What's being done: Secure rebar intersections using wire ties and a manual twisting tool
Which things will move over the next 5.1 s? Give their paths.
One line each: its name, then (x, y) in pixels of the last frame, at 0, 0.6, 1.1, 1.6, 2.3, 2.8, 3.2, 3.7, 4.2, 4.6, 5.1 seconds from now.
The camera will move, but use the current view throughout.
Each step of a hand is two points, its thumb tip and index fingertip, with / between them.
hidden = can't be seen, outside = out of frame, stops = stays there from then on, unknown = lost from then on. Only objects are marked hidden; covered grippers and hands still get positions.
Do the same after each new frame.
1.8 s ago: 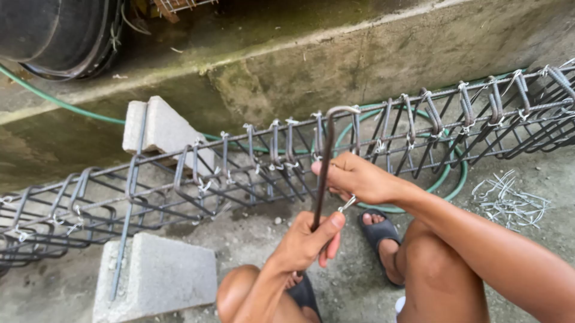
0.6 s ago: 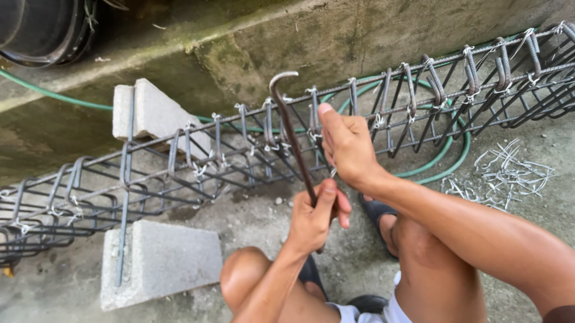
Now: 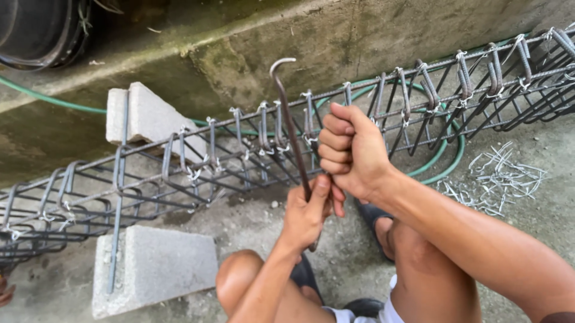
metal hook twisting tool: (297, 151) (320, 151) (321, 157) (277, 150) (234, 213) (254, 248) (254, 228) (263, 235) (270, 234) stops
folded silver wire tie: hidden hidden hidden (333, 157) (318, 175) (289, 200) (286, 194) (301, 209) (287, 204) hidden hidden
left hand: (324, 178)/(344, 198) (338, 178)/(348, 207) (336, 183)/(349, 196) (318, 190)/(323, 188) (236, 242)/(241, 239) (262, 259)/(264, 256) (257, 239)/(257, 234) (269, 250)/(272, 246) (275, 246)/(280, 244) stops
right hand: (337, 103)/(354, 132) (340, 109)/(359, 144) (341, 108)/(361, 136) (349, 103)/(340, 114) (324, 177)/(319, 184) (297, 204)/(293, 204) (292, 196)/(291, 200) (306, 210)/(305, 211) (292, 204)/(292, 207) (291, 201)/(289, 201) (286, 199)/(284, 201)

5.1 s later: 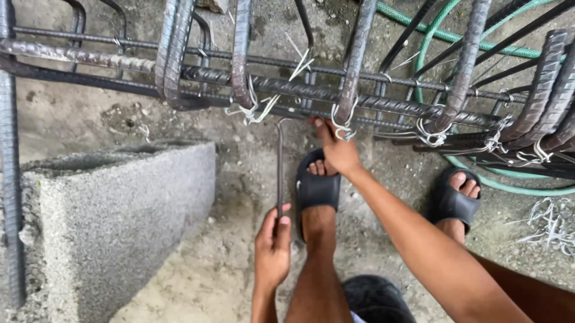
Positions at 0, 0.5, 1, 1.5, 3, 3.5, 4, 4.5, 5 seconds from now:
metal hook twisting tool: (279, 184) (279, 187) (278, 188) (290, 196) (300, 183) (305, 188) (303, 186) (302, 178) (301, 190)
left hand: (285, 222)/(289, 208) (286, 224)/(289, 210) (284, 225)/(289, 211) (291, 240)/(290, 207) (301, 225)/(299, 193) (307, 232)/(304, 202) (299, 237)/(297, 205) (294, 228)/(294, 199) (303, 230)/(303, 215)
right hand: (320, 125)/(312, 122) (319, 139)/(310, 127) (309, 131)/(306, 133) (299, 141)/(301, 148) (317, 124)/(302, 122) (322, 126)/(299, 117) (318, 122)/(302, 128) (336, 114)/(305, 130) (314, 132)/(308, 139)

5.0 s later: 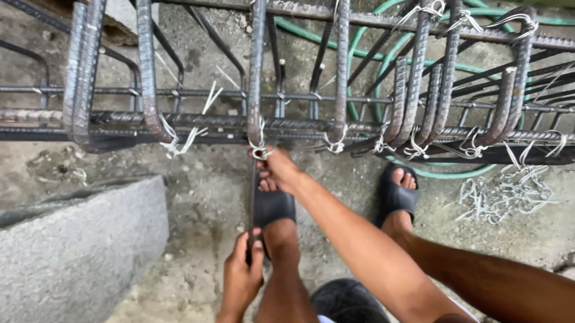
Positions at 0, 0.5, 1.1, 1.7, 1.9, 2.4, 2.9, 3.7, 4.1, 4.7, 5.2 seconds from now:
metal hook twisting tool: (252, 208) (253, 200) (245, 224) (246, 210) (249, 207) (249, 206) (234, 205) (236, 212) (230, 210) (251, 199) (253, 199)
folded silver wire tie: hidden (260, 173) (263, 171) (255, 154) (258, 154) (257, 150) (255, 139) (256, 149) (260, 148) (254, 137) (249, 137)
left hand: (258, 248)/(257, 233) (252, 229)/(251, 227) (248, 250)/(249, 246) (249, 244)/(250, 238) (250, 244)/(251, 236) (247, 241)/(249, 232) (224, 238)/(218, 224) (231, 238)/(226, 244) (220, 246)/(215, 222) (251, 244)/(246, 223) (259, 240)/(258, 221)
right hand: (257, 150)/(252, 157) (259, 130)/(246, 137) (259, 135)/(252, 142) (256, 133)/(248, 149) (259, 132)/(242, 143) (260, 135)/(242, 142) (257, 146)/(250, 150) (269, 158)/(257, 156) (271, 152)/(275, 159) (270, 142)/(266, 153) (252, 154)/(241, 153)

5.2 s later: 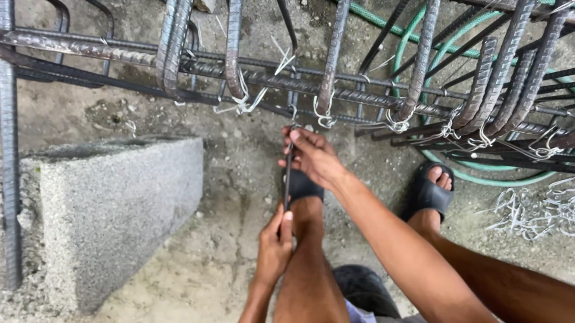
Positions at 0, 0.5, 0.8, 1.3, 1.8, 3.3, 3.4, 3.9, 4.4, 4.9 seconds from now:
metal hook twisting tool: (287, 179) (283, 191) (284, 187) (283, 187) (286, 187) (311, 191) (308, 193) (306, 191) (300, 184) (298, 180)
folded silver wire tie: (294, 118) (296, 120) (300, 120) (297, 119) (296, 118) (300, 101) (296, 101) (289, 106) (283, 100) (287, 96)
left hand: (288, 219)/(288, 202) (288, 245)/(271, 216) (266, 237)/(272, 227) (257, 219)/(276, 224) (267, 232)/(267, 209) (350, 266)/(330, 226) (345, 268)/(312, 228) (328, 255)/(308, 222) (325, 233)/(300, 205) (321, 239)/(301, 217)
right hand: (294, 135)/(282, 132) (291, 133)/(284, 130) (294, 131)/(287, 129) (293, 133)/(291, 129) (294, 133)/(292, 130) (305, 109)/(293, 114) (298, 113)/(288, 120) (293, 123)/(289, 121) (303, 130)/(292, 133) (281, 109)/(278, 109)

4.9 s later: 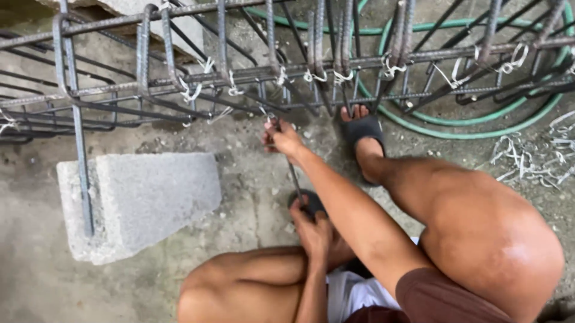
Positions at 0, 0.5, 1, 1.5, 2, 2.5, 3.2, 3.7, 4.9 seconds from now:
left hand: (320, 213)/(300, 199) (321, 213)/(304, 197) (309, 211)/(303, 200) (292, 213)/(304, 207) (329, 218)/(312, 195) (329, 214)/(311, 199) (343, 208)/(329, 202) (327, 214)/(304, 198) (270, 219)/(287, 214)
right hand: (267, 125)/(267, 126) (271, 129)/(273, 129) (272, 125)/(268, 131) (276, 117)/(270, 132) (277, 117)/(273, 132) (274, 116)/(270, 131) (270, 123)/(272, 134) (267, 122)/(269, 135) (281, 121)/(274, 130)

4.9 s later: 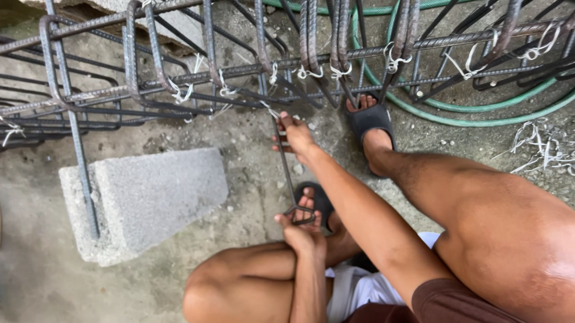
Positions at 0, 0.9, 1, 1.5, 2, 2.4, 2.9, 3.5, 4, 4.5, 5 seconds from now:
metal hook twisting tool: (286, 168) (290, 175) (290, 170) (291, 163) (292, 160) (296, 160) (298, 161) (294, 162) (298, 162) (298, 161) (303, 166)
left hand: (274, 217)/(292, 211) (313, 209)/(306, 205) (317, 207)/(313, 205) (330, 209)/(318, 197) (330, 209)/(323, 205) (336, 207)/(328, 203) (336, 208)/(327, 204) (329, 202)/(298, 183) (335, 203)/(305, 181) (332, 210)/(305, 181) (337, 213)/(309, 180)
right hand: (283, 113)/(277, 122) (276, 129)/(269, 133) (274, 127)/(272, 133) (279, 116)/(279, 119) (284, 111)/(282, 118) (283, 114)/(284, 117) (284, 114)/(285, 115) (284, 116)/(279, 114) (284, 115)/(281, 114) stops

